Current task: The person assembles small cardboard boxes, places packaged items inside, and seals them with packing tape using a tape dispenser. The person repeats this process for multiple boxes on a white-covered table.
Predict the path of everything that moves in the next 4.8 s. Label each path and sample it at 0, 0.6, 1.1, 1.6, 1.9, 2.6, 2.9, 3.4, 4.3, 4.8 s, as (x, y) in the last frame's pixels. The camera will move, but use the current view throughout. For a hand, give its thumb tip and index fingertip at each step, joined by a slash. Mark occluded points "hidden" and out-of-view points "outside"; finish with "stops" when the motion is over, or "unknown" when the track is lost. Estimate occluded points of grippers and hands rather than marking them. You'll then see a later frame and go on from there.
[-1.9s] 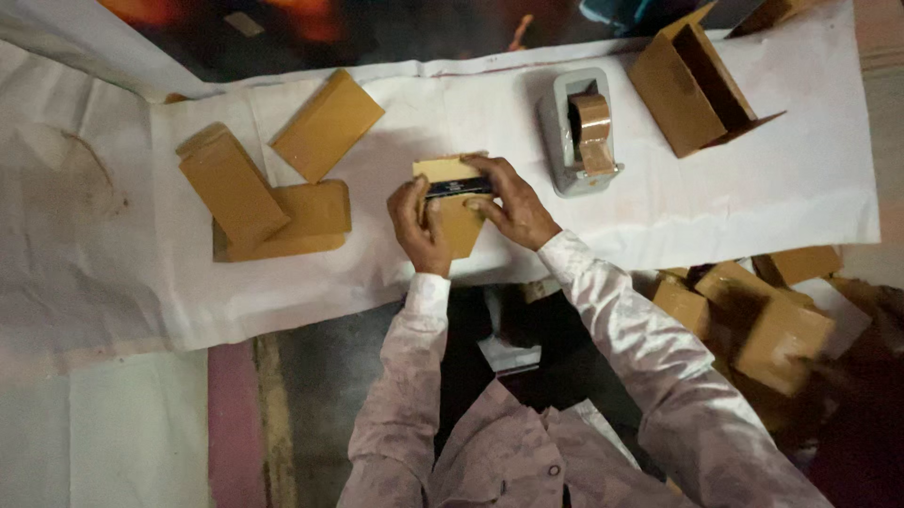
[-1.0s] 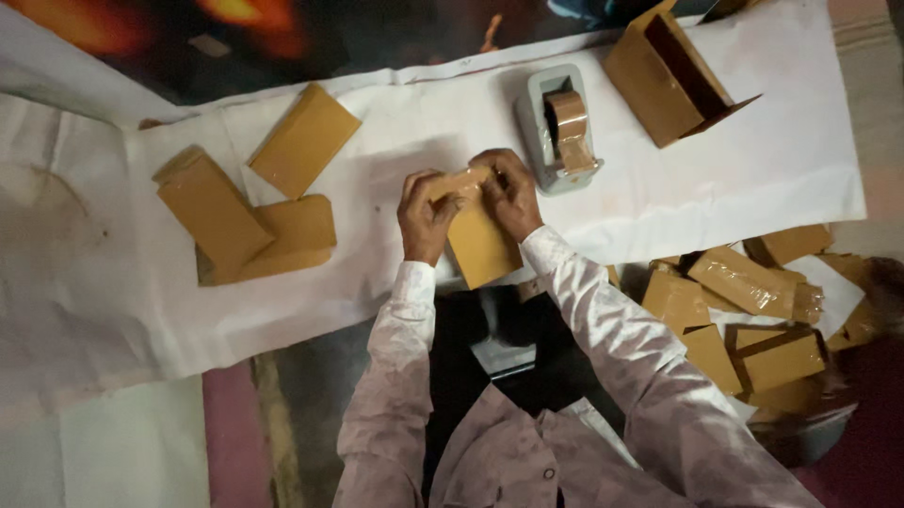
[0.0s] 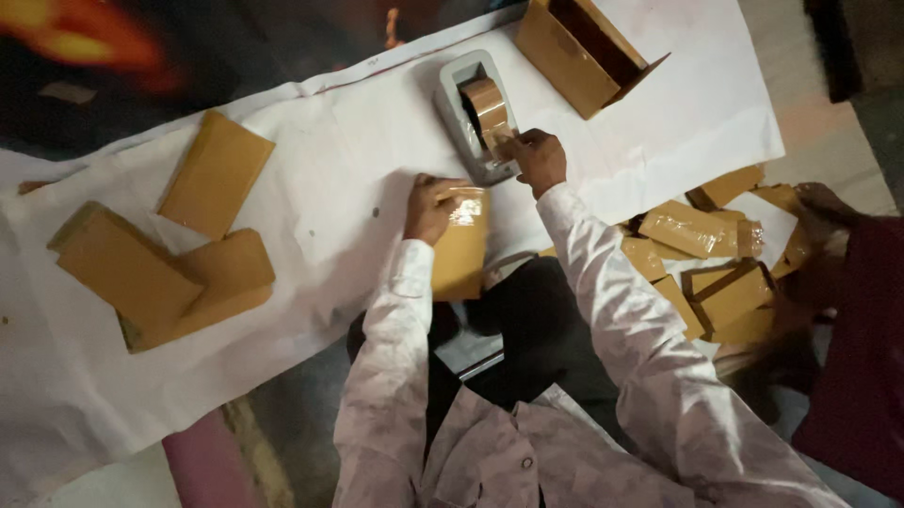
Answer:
small taped cardboard box: (458, 244) (484, 246) (482, 246) (436, 265) (437, 283) (423, 255) (414, 238) (411, 250) (398, 247) (399, 244)
left hand: (459, 206)/(463, 188) (490, 197)/(493, 183) (487, 200)/(480, 186) (411, 229)/(395, 212) (421, 249)/(387, 230) (431, 266)/(397, 254) (416, 250)/(395, 235) (412, 251)/(378, 227) (398, 247)/(376, 239) (398, 249)/(370, 230)
right hand: (506, 145)/(511, 149) (521, 162)/(517, 164) (513, 176)/(515, 182) (449, 226)/(447, 230) (427, 233)/(424, 233) (430, 253)/(431, 253) (415, 238)/(422, 237) (399, 235)/(412, 235) (404, 240)/(434, 178) (402, 234)/(423, 197)

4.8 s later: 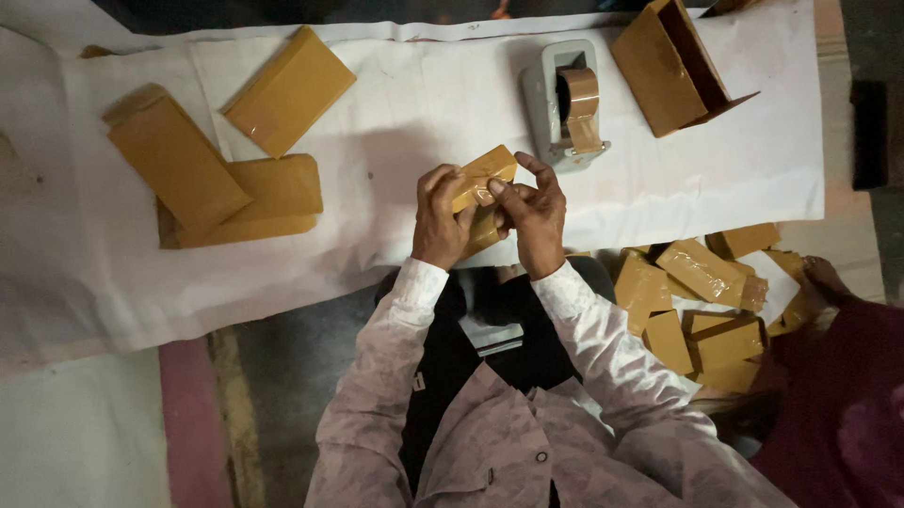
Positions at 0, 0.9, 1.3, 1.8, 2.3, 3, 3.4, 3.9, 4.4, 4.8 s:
small taped cardboard box: (482, 195) (447, 187) (440, 186) (438, 184) (439, 187) (451, 201) (468, 204) (464, 205) stops
left hand: (473, 202)/(460, 173) (403, 142)/(398, 133) (382, 171)/(374, 162) (379, 202)/(370, 172) (382, 191)/(378, 188) (395, 226)/(396, 214) (481, 211)/(458, 165) (505, 208)/(482, 158) (500, 200)/(484, 141) (497, 194)/(485, 142)
right hand: (496, 184)/(518, 157) (473, 234)/(506, 218) (486, 200)/(499, 182) (504, 203)/(503, 197) (519, 207)/(509, 192) (520, 194)/(507, 170) (508, 178)/(499, 166) (508, 172)/(512, 162) (510, 185)/(507, 175) (500, 181)/(494, 178)

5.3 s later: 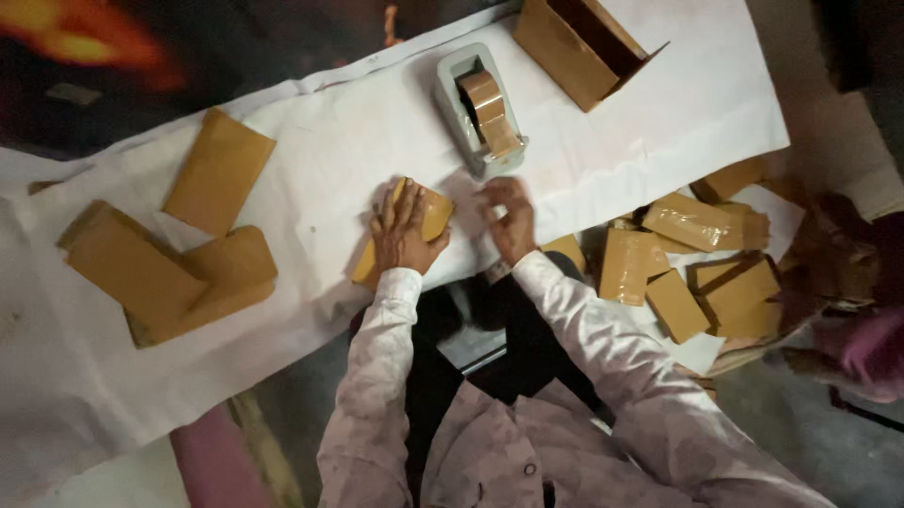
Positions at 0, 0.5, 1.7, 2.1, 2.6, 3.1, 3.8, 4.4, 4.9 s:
small taped cardboard box: (404, 231) (406, 230) (409, 228) (406, 234) (404, 230) (401, 235) (402, 225) (401, 217) (405, 209)
left hand: (449, 230)/(422, 185) (448, 228)/(424, 186) (452, 226)/(428, 189) (449, 225)/(420, 179) (454, 231)/(403, 177) (451, 229)/(396, 177) (411, 239)/(352, 251) (353, 233)/(339, 228) (357, 228)/(338, 220)
right hand: (484, 197)/(490, 188) (510, 133)/(511, 131) (525, 158)/(529, 149) (480, 204)/(483, 201) (441, 189)/(429, 192) (429, 192)/(408, 176) (412, 178)/(420, 160) (437, 166)/(438, 161) (449, 159)/(451, 155)

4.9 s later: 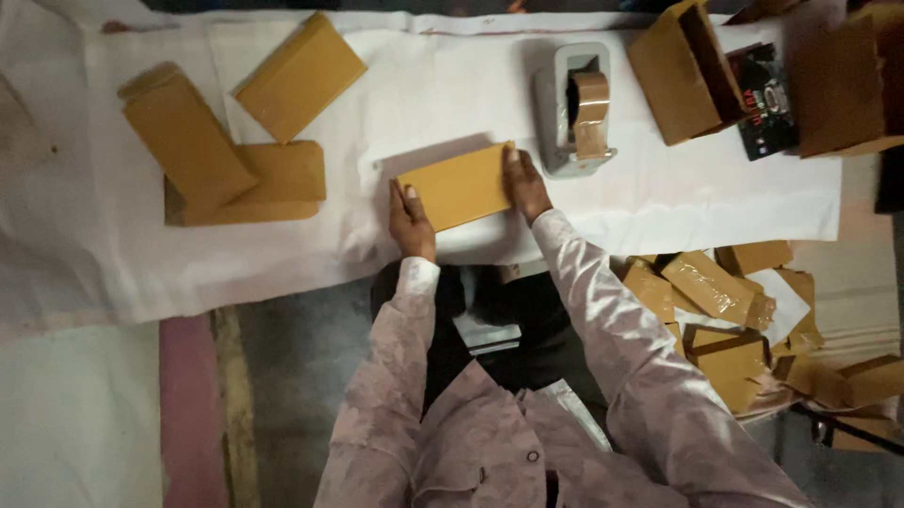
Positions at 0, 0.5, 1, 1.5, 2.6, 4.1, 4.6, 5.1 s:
left hand: (411, 190)/(393, 178) (399, 195)/(409, 195) (403, 181)/(383, 170) (419, 171)/(417, 184) (457, 206)/(426, 174) (444, 186)/(420, 163) (449, 183)/(404, 150) (441, 192)/(405, 169)
right hand: (511, 155)/(510, 153) (517, 156)/(510, 183) (510, 165)/(515, 178) (511, 144)/(513, 164) (479, 184)/(508, 147) (491, 175)/(505, 157) (474, 159)/(506, 116) (489, 160)/(520, 134)

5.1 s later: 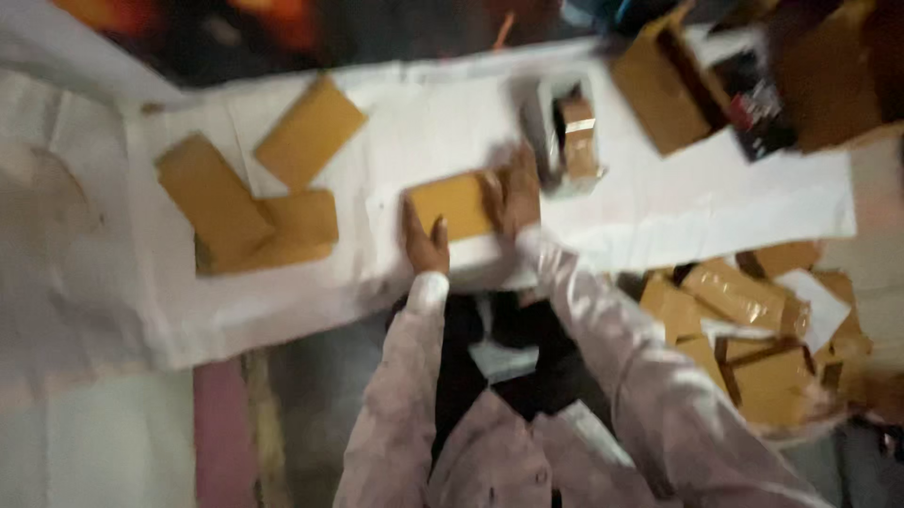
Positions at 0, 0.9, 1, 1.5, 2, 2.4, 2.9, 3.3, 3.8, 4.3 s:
small taped cardboard box: (453, 209) (657, 260) (703, 281) (759, 292) (738, 287) stops
open cardboard box with flaps: (671, 87) (671, 87) (671, 87) (671, 87) (671, 87) (671, 87) (671, 87) (671, 87) (671, 87) (624, 77)
black ULTRA product package: (754, 104) (754, 104) (754, 104) (754, 104) (754, 104) (743, 93) (684, 154) (699, 177) (452, 195) (380, 166)
left hand: (444, 215)/(408, 196) (452, 258)/(448, 249) (452, 264)/(449, 255) (444, 264)/(440, 257) (443, 258)/(439, 254) (443, 255)/(440, 252) (450, 255)/(443, 253) (450, 258)/(445, 256) stops
right hand: (487, 182)/(515, 155) (681, 309)/(678, 294) (707, 325)/(703, 316) (702, 296)/(720, 295) (690, 180)/(710, 164) (696, 138)/(737, 102) (622, 199)/(658, 168) (666, 206)/(703, 202) (440, 243)/(472, 203) (613, 105)/(629, 91)

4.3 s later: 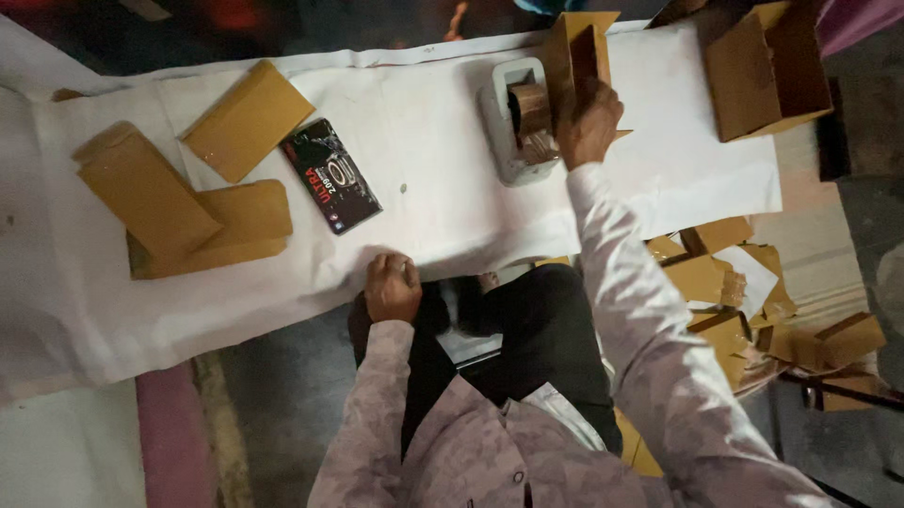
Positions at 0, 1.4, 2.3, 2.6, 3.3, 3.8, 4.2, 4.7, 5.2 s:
open cardboard box with flaps: (582, 73) (429, 153) (458, 168) (427, 163) (431, 143) (437, 148) (426, 164) (433, 159) (417, 164)
black ULTRA product package: (331, 175) (331, 175) (449, 130) (513, 120) (455, 151) (448, 156) (430, 165) (436, 165) (427, 164)
left hand: (410, 265)/(407, 264) (394, 193)/(384, 178) (424, 200)/(402, 112) (453, 193)/(420, 166) (433, 191)/(400, 108) (428, 177)/(410, 133) (431, 192)/(429, 168) (423, 159)/(421, 147) (419, 190)/(418, 157)
right hand: (572, 101)/(587, 87) (495, 182)/(488, 163) (512, 117)/(506, 97) (575, 112)/(575, 113) (492, 142)/(497, 140) (480, 168)/(482, 173) (446, 170)/(478, 178) (469, 203)/(481, 198) (471, 191)/(480, 148)

